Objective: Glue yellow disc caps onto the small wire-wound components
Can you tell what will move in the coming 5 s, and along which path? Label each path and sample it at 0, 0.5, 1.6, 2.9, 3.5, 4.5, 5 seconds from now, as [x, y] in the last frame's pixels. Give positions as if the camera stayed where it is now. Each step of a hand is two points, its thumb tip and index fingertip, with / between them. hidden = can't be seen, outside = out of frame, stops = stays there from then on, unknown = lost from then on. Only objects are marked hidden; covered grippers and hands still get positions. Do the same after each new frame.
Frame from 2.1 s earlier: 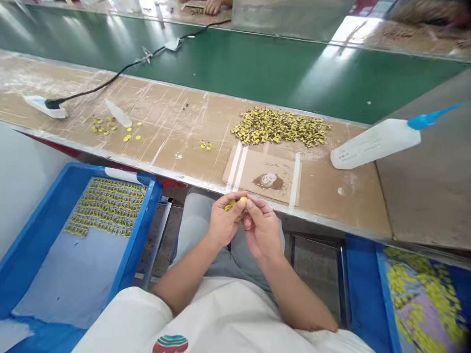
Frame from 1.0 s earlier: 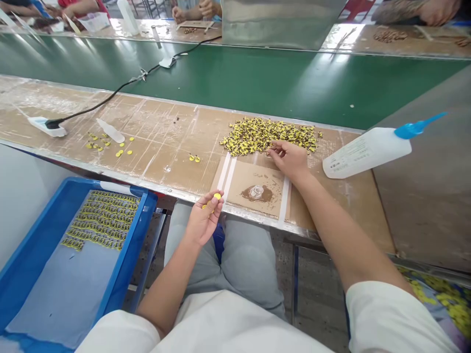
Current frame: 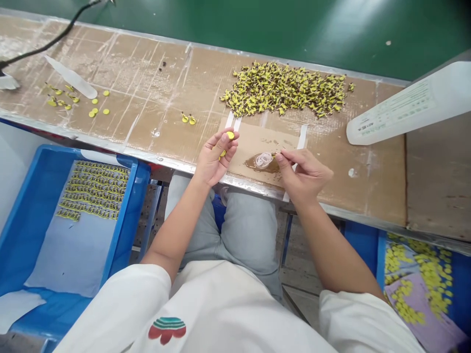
yellow disc cap: [230, 135] [230, 135] [231, 136] [258, 173] [258, 173] [256, 172] [249, 170]
small wire-wound component: [274, 155] [272, 155] [278, 157] [268, 170] [265, 171] [261, 173] [253, 171]
handful of yellow disc caps: [222, 153] [221, 154] [221, 154] [234, 182] [233, 183] [231, 183] [223, 189]
left hand: [226, 135]/[229, 130] [224, 135]/[226, 127] [226, 137]/[226, 126] [257, 174]/[261, 165] [257, 174]/[261, 165] [256, 175]/[257, 166] [252, 177]/[250, 164]
right hand: [279, 158]/[280, 154] [275, 159]/[277, 156] [282, 156]/[286, 150] [275, 171]/[286, 163] [272, 171]/[283, 165] [265, 175]/[275, 168] [257, 176]/[265, 172]

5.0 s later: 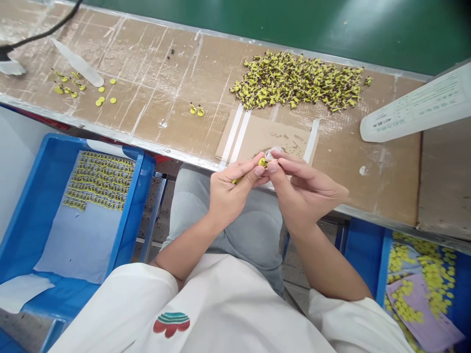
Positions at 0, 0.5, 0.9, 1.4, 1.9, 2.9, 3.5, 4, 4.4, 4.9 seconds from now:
yellow disc cap: [262, 162] [244, 157] [218, 149] [203, 119] stops
small wire-wound component: [266, 163] [247, 157] [221, 149] [203, 115] stops
yellow disc cap: hidden hidden hidden hidden hidden [224, 172] [217, 161] [224, 149] [232, 140] [236, 134]
small wire-wound component: hidden hidden hidden hidden hidden hidden hidden [294, 110] [299, 110] [303, 118]
handful of yellow disc caps: [234, 180] [218, 175] [198, 168] [177, 167] [176, 166] [210, 184] [202, 173] [208, 164] [213, 158] [218, 150]
left hand: [265, 168]/[263, 155] [244, 161]/[242, 148] [217, 154]/[217, 144] [170, 147]/[182, 139] [169, 151]/[181, 139] [226, 177]/[227, 165] [219, 162]/[216, 156] [229, 151]/[224, 144] [233, 146]/[231, 134] [236, 138]/[237, 127]
right hand: [270, 168]/[279, 164] [251, 160]/[261, 152] [223, 149]/[231, 143] [204, 115]/[211, 104] [204, 119]/[209, 110] [229, 170]/[238, 168] [288, 101]/[298, 97] [291, 118]/[294, 112] [305, 119]/[303, 122] [302, 122]/[305, 115]

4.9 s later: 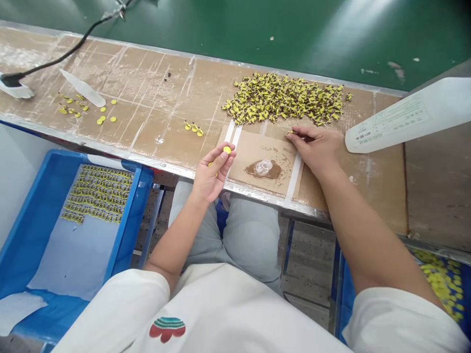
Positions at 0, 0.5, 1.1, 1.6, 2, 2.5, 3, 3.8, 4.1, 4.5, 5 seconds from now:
yellow disc cap: [227, 150] [229, 145] [230, 146] [230, 146] [230, 146] [230, 149] [236, 160] [255, 178] [254, 178] [256, 181] [257, 181]
small wire-wound component: [291, 132] [281, 162] [275, 164] [278, 163] [277, 164] [288, 164] [303, 160] [288, 171] [288, 174] [272, 179] [266, 182]
handful of yellow disc caps: [210, 165] [212, 162] [213, 160] [213, 160] [213, 160] [213, 163] [218, 172] [232, 187] stops
left hand: [227, 154]/[227, 144] [224, 149]/[223, 136] [224, 149]/[225, 137] [221, 147]/[220, 134] [221, 146]/[218, 134] [227, 153]/[227, 141] [234, 160]/[235, 154] [252, 180]/[255, 171] [253, 181]/[254, 171] [253, 182]/[259, 173] [256, 183]/[259, 174]
right hand: [290, 136]/[292, 130] [281, 167]/[287, 159] [277, 169]/[280, 162] [281, 168]/[285, 160] [276, 168]/[280, 160] [292, 163]/[299, 156] [309, 159]/[315, 150] [292, 168]/[284, 164] [293, 170]/[292, 166] [281, 182]/[288, 174] [273, 184]/[282, 177]

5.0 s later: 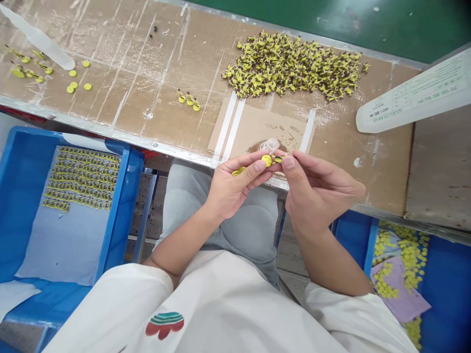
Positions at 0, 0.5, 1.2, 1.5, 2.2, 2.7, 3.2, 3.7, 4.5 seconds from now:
yellow disc cap: [266, 160] [265, 160] [264, 160] [264, 160] [260, 158] [246, 152] [239, 150] [233, 149] [218, 149]
small wire-wound component: [277, 160] [274, 159] [271, 161] [269, 161] [264, 158] [249, 153] [243, 151] [237, 150] [221, 149]
handful of yellow disc caps: [238, 172] [236, 171] [236, 172] [235, 172] [232, 178] [222, 169] [216, 168] [207, 167] [192, 167]
left hand: [265, 162]/[268, 152] [264, 161]/[267, 152] [265, 162]/[265, 153] [264, 162]/[263, 154] [265, 167]/[260, 152] [249, 155]/[244, 153] [242, 155]/[236, 148] [232, 153]/[228, 147] [213, 154]/[212, 150]
right hand: [286, 162]/[299, 153] [283, 161]/[295, 152] [278, 166]/[289, 156] [275, 166]/[285, 156] [269, 164]/[276, 157] [255, 154]/[263, 147] [250, 151]/[255, 144] [241, 147]/[245, 140] [221, 148]/[226, 140]

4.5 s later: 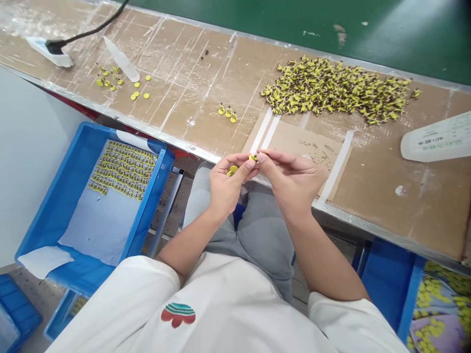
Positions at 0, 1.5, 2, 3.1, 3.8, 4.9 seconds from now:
yellow disc cap: [252, 158] [240, 124] stops
small wire-wound component: [255, 158] [241, 120] stops
yellow disc cap: hidden hidden hidden [318, 210] [313, 177] [258, 154]
handful of yellow disc caps: [232, 171] [211, 170] [226, 174] hidden hidden [249, 179]
left hand: [254, 162]/[251, 158] [204, 151]/[218, 148] [222, 160]/[234, 162] [326, 214]/[327, 206] [316, 181]/[310, 170] [258, 158]/[256, 149]
right hand: [261, 157]/[265, 151] [235, 138]/[238, 133] [228, 189]/[226, 185] [323, 215]/[299, 184] [380, 151]/[373, 151] [360, 125]/[360, 124]

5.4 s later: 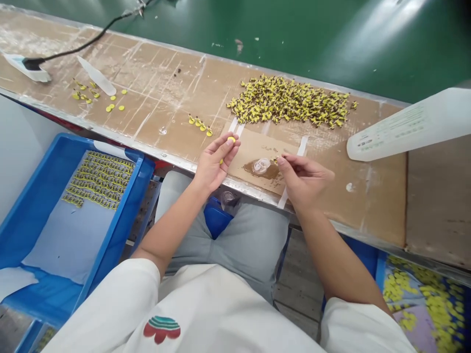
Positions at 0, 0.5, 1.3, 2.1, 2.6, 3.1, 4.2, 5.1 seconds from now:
yellow disc cap: [231, 139] [233, 138] [233, 138] [233, 138] [233, 139] [240, 153] [245, 175] [247, 173]
small wire-wound component: [275, 160] [270, 160] [275, 159] [271, 162] [278, 162] [301, 160] [252, 174] [252, 173]
handful of yellow disc caps: [222, 161] [220, 148] [221, 148] [220, 147] [220, 148] [224, 162] [227, 182] [228, 181]
left hand: [231, 142]/[231, 135] [229, 140]/[231, 131] [229, 141]/[234, 133] [231, 140]/[231, 129] [228, 141]/[229, 129] [240, 154]/[238, 146] [244, 174]/[248, 169] [245, 175]/[249, 169]
right hand: [279, 159]/[283, 157] [273, 161]/[277, 159] [279, 160]/[284, 154] [269, 166]/[274, 161] [281, 161]/[286, 156] [306, 156]/[298, 155] [257, 175]/[265, 169] [257, 173]/[264, 170]

